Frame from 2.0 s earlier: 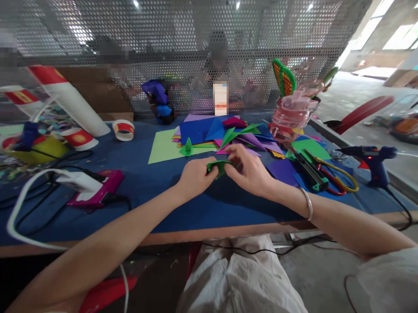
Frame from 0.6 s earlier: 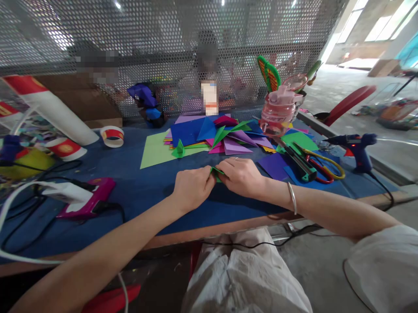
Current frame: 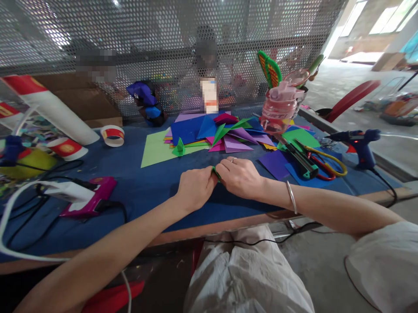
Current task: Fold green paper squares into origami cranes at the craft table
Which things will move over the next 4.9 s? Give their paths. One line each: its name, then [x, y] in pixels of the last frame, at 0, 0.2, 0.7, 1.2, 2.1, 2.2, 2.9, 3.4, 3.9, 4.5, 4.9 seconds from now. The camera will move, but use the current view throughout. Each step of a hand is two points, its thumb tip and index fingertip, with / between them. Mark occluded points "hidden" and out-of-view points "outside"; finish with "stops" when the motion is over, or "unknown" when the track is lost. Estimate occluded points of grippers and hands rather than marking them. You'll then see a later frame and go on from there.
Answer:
green folded origami piece: [216, 173] [216, 161] [181, 152] hidden hidden hidden hidden hidden [176, 151] stops
green paper square: [221, 132] [221, 132] [221, 132] [221, 132] [205, 137] [199, 137] [196, 141] [202, 163] [195, 161] [196, 163] [197, 166]
green paper triangle: [241, 123] [241, 123] [241, 123] [241, 123] [237, 122] [233, 108] [222, 161] stops
left hand: [212, 174]/[211, 182] [206, 163]/[200, 174] [179, 153]/[174, 152] [192, 142]/[196, 139] [195, 138]/[200, 142] [187, 138]/[193, 141] [189, 152]/[193, 148] [201, 162]/[196, 143] [193, 150]/[198, 151] [199, 159]/[202, 153] [200, 161]/[201, 152]
right hand: [220, 169]/[219, 176] [218, 165]/[216, 161] [220, 165]/[215, 152] [219, 166]/[215, 166] [249, 123]/[241, 123] [245, 121]/[237, 120] [221, 147]/[213, 132] [215, 165]/[216, 172] [217, 164]/[214, 168] [214, 174]/[207, 178] [216, 170]/[212, 176]

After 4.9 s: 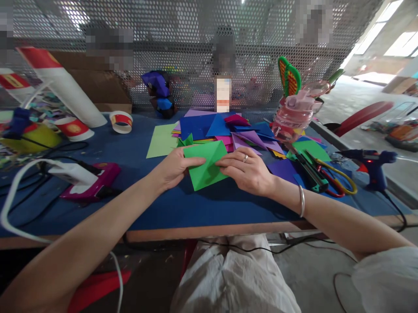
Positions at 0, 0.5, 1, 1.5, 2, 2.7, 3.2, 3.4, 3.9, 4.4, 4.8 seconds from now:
green paper square: [207, 164] [214, 172] [213, 187] [206, 185] [209, 184] [212, 186] stops
left hand: [210, 160]/[211, 150] [193, 173]/[205, 169] [198, 197]/[209, 195] [198, 198]/[205, 196] [200, 188]/[202, 189] [197, 207]/[215, 197] [209, 212]/[215, 196] [210, 213]/[216, 196] [209, 213]/[215, 197] [212, 218]/[216, 198] [210, 226]/[213, 203]
right hand: [226, 170]/[220, 176] [234, 170]/[229, 179] [222, 204]/[221, 192] [220, 197]/[225, 200] [214, 181]/[224, 189] [219, 184]/[226, 188] [219, 184]/[225, 186] [219, 184]/[225, 186] [219, 183]/[225, 185] [218, 189]/[219, 181] [218, 190]/[218, 181]

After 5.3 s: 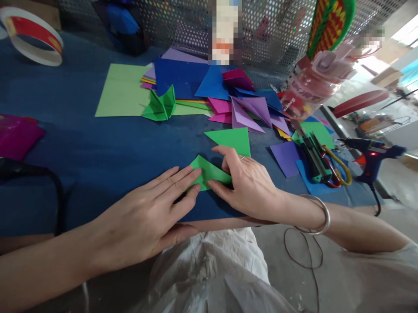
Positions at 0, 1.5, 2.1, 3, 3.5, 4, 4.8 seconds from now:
green paper square: [205, 172] [206, 172] [202, 171] [197, 176] [198, 177] [200, 172] [197, 177]
left hand: [195, 220]/[200, 192] [190, 219]/[202, 188] [186, 231]/[204, 189] [161, 235]/[176, 193] [155, 239]/[174, 198] [192, 213]/[203, 195] [172, 166]/[168, 171]
right hand: [210, 179]/[213, 151] [238, 192]/[216, 182] [208, 217]/[211, 205] [216, 211]/[208, 199] [212, 208]/[211, 202] [212, 207]/[211, 203] [214, 206]/[206, 199]

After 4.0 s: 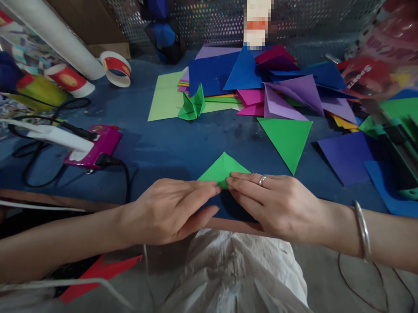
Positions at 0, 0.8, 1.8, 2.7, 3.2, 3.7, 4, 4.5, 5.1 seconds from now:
green paper square: [224, 170] [222, 174] [231, 138] [234, 151] [237, 171] [234, 175] [236, 170] [236, 169] [250, 147]
left hand: [213, 211]/[225, 195] [196, 163]/[194, 167] [232, 108]/[240, 129] [224, 139]/[226, 112] [226, 201]/[232, 177] [217, 192]/[223, 189] [218, 163]/[217, 163] [223, 160]/[222, 157] [252, 153]/[245, 144]
right hand: [235, 207]/[235, 202] [238, 205]/[231, 197] [247, 149]/[243, 151] [270, 164]/[250, 170] [264, 183]/[256, 190] [255, 203]/[258, 203] [252, 168]/[254, 162] [249, 165]/[246, 153] [253, 151]/[266, 150]

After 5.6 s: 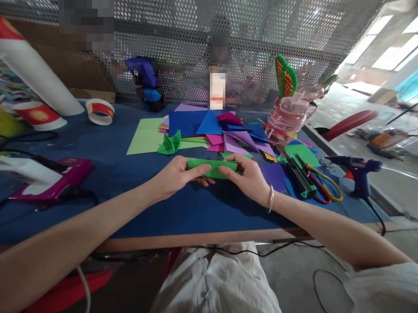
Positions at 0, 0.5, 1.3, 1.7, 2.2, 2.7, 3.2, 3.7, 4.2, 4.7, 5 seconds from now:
green paper square: [213, 169] [212, 171] [213, 174] [213, 175] [209, 192] [217, 191] [208, 192] stops
left hand: [218, 169]/[215, 178] [215, 172]/[214, 181] [218, 176]/[218, 179] [217, 178]/[214, 182] [207, 193]/[207, 187] [193, 199]/[208, 207] [198, 232]/[210, 204] [201, 237]/[208, 206] [199, 238]/[211, 205] [201, 238]/[212, 203] [202, 241]/[208, 205]
right hand: [218, 168]/[223, 168] [216, 168]/[229, 178] [219, 168]/[233, 180] [218, 169]/[225, 179] [214, 185]/[226, 192] [216, 186]/[223, 186] [217, 184]/[218, 180] [222, 210]/[215, 209] [226, 206]/[231, 213] [228, 207]/[221, 201] [221, 211]/[218, 210]

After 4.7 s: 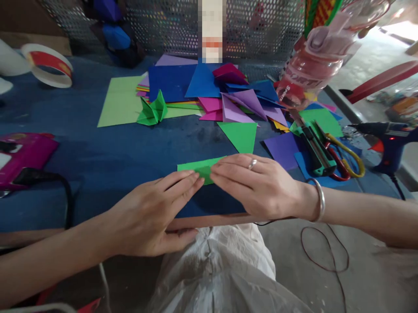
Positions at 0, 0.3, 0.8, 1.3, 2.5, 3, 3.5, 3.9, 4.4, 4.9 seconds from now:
green paper square: [204, 170] [204, 169] [204, 172] [204, 174] [204, 173] [204, 174] [199, 139] [191, 133] [193, 143] [199, 142]
left hand: [195, 221]/[208, 184] [197, 225]/[203, 186] [178, 227]/[195, 188] [165, 222]/[189, 191] [174, 208]/[189, 198] [172, 182]/[180, 177] [208, 161]/[201, 154] [213, 146]/[202, 153] [196, 122]/[212, 149] [204, 136]/[211, 141]
right hand: [226, 191]/[217, 183] [217, 194]/[215, 191] [221, 197]/[212, 189] [220, 197]/[212, 191] [220, 196]/[211, 192] [222, 191]/[212, 189] [231, 155]/[216, 132] [204, 113]/[212, 129] [202, 120]/[210, 131] [188, 156]/[208, 105]

